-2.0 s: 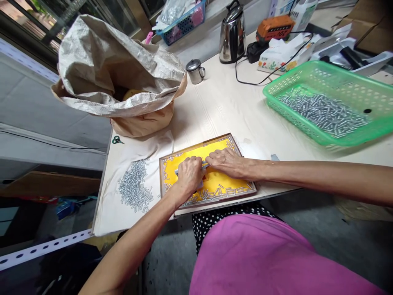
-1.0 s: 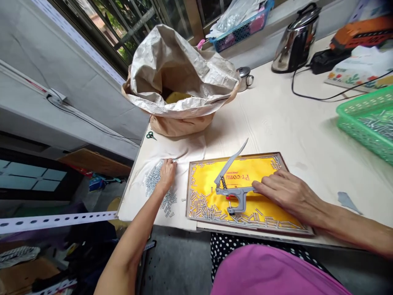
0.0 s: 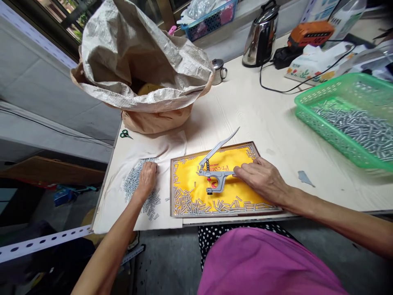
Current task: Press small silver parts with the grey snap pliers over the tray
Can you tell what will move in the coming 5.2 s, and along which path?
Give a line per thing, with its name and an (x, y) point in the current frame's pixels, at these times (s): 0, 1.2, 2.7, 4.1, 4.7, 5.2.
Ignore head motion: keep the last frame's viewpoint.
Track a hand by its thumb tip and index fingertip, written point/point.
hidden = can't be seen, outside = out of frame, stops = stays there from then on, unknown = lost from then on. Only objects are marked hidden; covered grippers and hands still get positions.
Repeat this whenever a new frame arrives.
grey snap pliers: (217, 173) (212, 182) (214, 179) (209, 185) (216, 183) (216, 182)
left hand: (156, 168)/(159, 169) (212, 191)/(207, 194) (216, 187)/(208, 173) (188, 151)/(189, 155) (157, 161)/(160, 161) (159, 160)/(161, 160)
right hand: (238, 172)/(238, 175) (232, 179)/(231, 183) (226, 178)/(223, 164) (239, 183)/(240, 186) (243, 184)/(246, 189) (240, 183)/(236, 183)

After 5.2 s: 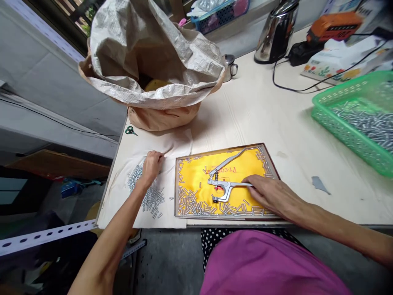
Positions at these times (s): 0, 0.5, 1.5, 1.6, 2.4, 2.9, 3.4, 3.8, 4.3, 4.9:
grey snap pliers: (223, 183) (222, 182) (223, 183) (222, 183) (225, 184) (224, 184) (225, 185) (227, 187) (227, 188) (229, 192)
small silver part: hidden (214, 191) (217, 192) (217, 193) (218, 194) (218, 193) (218, 194) (217, 197) stops
left hand: (165, 158)/(167, 158) (216, 191)/(214, 192) (220, 193)/(214, 198) (221, 194)/(214, 199) (222, 197)/(213, 203) (220, 197)/(215, 202) (219, 197)/(215, 201) (219, 197)/(215, 200) (220, 201)/(214, 203) (218, 202)/(214, 204)
right hand: (250, 185)/(245, 185) (247, 184)/(243, 187) (247, 185)/(242, 185) (247, 186)/(242, 186) (236, 170)/(234, 169) (234, 156)/(231, 157) (236, 158)/(234, 160) (241, 159)/(237, 160) (242, 162)/(239, 164) (240, 204)/(232, 167)

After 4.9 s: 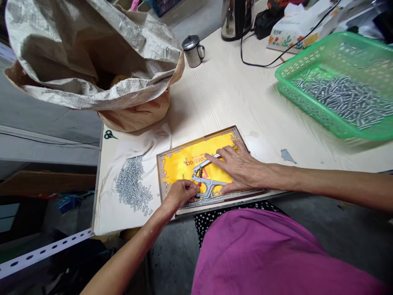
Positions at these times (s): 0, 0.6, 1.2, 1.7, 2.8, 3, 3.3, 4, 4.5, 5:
grey snap pliers: (207, 179) (204, 175) (204, 168) (198, 164) (207, 169) (207, 169) (209, 172) (207, 174) (207, 175) (208, 177)
small silver part: hidden hidden hidden hidden hidden hidden (155, 172) (196, 183) (200, 183) (200, 186)
left hand: (200, 191)/(196, 193) (204, 181)/(197, 162) (204, 170)/(200, 165) (199, 184)/(202, 182) (142, 174)/(146, 176) (142, 175)/(146, 177) (154, 174)/(156, 174) (197, 181)/(195, 184) (203, 183)/(198, 185) (202, 185)/(199, 186)
right hand: (218, 189)/(207, 155) (214, 176)/(203, 158) (214, 163)/(209, 163) (210, 155)/(211, 153) (223, 150)/(234, 150) (221, 149)/(232, 149) (220, 146)/(229, 149) (220, 144)/(223, 147) (218, 146)/(219, 147) (222, 185)/(209, 154)

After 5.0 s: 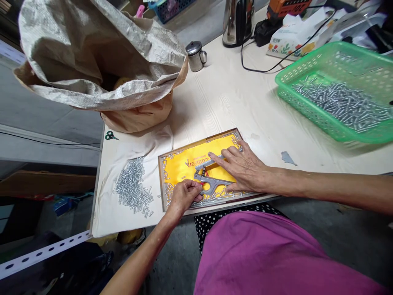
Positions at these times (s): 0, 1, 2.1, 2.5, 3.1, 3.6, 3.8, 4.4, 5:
grey snap pliers: (210, 178) (206, 174) (208, 163) (211, 174) (211, 169) (207, 169) (207, 172) stops
small silver part: hidden hidden hidden hidden hidden (151, 174) (148, 185) (172, 177) (197, 181)
left hand: (203, 187)/(200, 188) (206, 176)/(201, 158) (208, 185)/(212, 178) (141, 173)/(141, 175) (137, 173)/(139, 173) (150, 176)/(149, 176) (146, 181)/(146, 183) (171, 180)/(172, 179) (195, 181)/(196, 183)
right hand: (224, 186)/(211, 155) (216, 168)/(202, 157) (222, 146)/(230, 147) (227, 153)/(237, 153) (232, 147)/(243, 149) (227, 149)/(237, 149) (227, 154)/(237, 154) (223, 152)/(232, 153) (219, 147)/(227, 149)

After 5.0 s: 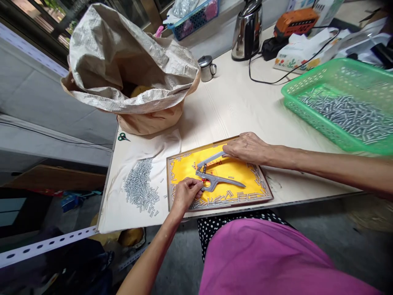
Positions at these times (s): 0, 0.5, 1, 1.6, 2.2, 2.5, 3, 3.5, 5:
left hand: (202, 183)/(202, 185) (205, 187)/(204, 189) (205, 189)/(205, 191) (204, 189)/(205, 192) (213, 179)/(211, 160) (216, 174)/(213, 166) (228, 186)/(228, 183) (160, 180)/(162, 183) (204, 178)/(205, 182)
right hand: (226, 151)/(233, 154) (227, 153)/(222, 153) (224, 186)/(217, 156) (231, 187)/(218, 162) (224, 173)/(211, 159) (226, 167)/(223, 168) (231, 156)/(239, 158) (234, 153)/(245, 153) (233, 147)/(239, 151)

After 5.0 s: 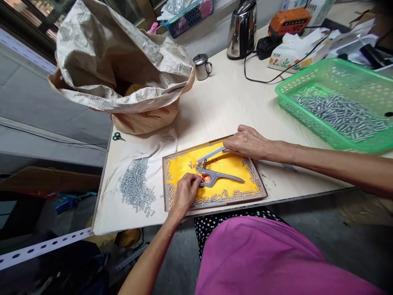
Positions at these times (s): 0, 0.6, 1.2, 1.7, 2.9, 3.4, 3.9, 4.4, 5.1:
small silver part: hidden hidden hidden hidden hidden hidden (183, 180) (201, 183) (202, 186)
left hand: (199, 178)/(200, 182) (200, 181)/(201, 186) (199, 183)/(201, 187) (202, 182)/(197, 173) (215, 181)/(218, 181) (151, 189)/(154, 193) (180, 183)/(182, 183) (199, 183)/(199, 187) (201, 187)/(201, 191)
right hand: (228, 147)/(234, 150) (225, 147)/(228, 149) (224, 185)/(216, 153) (225, 176)/(213, 159) (217, 153)/(223, 152) (229, 147)/(234, 150) (226, 154)/(228, 155) (226, 151)/(226, 156) (226, 156)/(219, 156)

